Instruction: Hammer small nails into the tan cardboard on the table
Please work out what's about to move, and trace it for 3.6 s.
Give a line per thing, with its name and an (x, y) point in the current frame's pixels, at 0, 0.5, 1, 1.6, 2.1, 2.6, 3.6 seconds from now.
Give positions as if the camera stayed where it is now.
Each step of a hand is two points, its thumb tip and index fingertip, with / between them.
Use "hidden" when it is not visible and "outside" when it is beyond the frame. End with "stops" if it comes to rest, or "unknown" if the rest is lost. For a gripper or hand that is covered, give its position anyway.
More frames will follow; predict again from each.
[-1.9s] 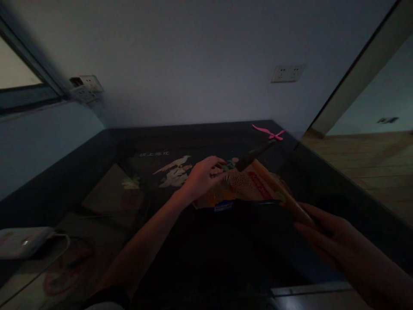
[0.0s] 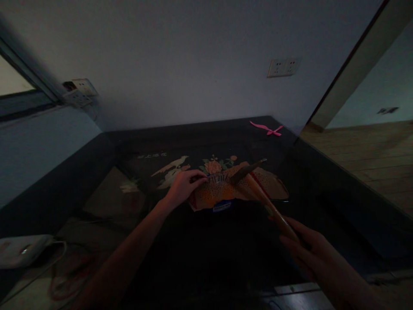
wooden-handled hammer: (268, 203) (279, 203) (362, 236) (364, 274) (285, 229) (255, 203) (254, 191)
tan cardboard with nails: (237, 187) (237, 187) (237, 187) (237, 187) (248, 173) (259, 154) (270, 149)
small blue box: (222, 206) (222, 206) (222, 206) (222, 206) (229, 193) (241, 170) (252, 164)
left hand: (205, 179)/(208, 180) (205, 181)/(208, 180) (208, 207)/(202, 176) (212, 203)/(207, 175) (219, 191)/(215, 167) (233, 169)/(228, 149) (245, 164)/(239, 140)
right hand: (278, 232)/(269, 219) (287, 236)/(278, 219) (359, 298)/(331, 258) (353, 292)/(333, 265) (295, 232)/(290, 226) (261, 204)/(260, 198) (260, 192)/(257, 185)

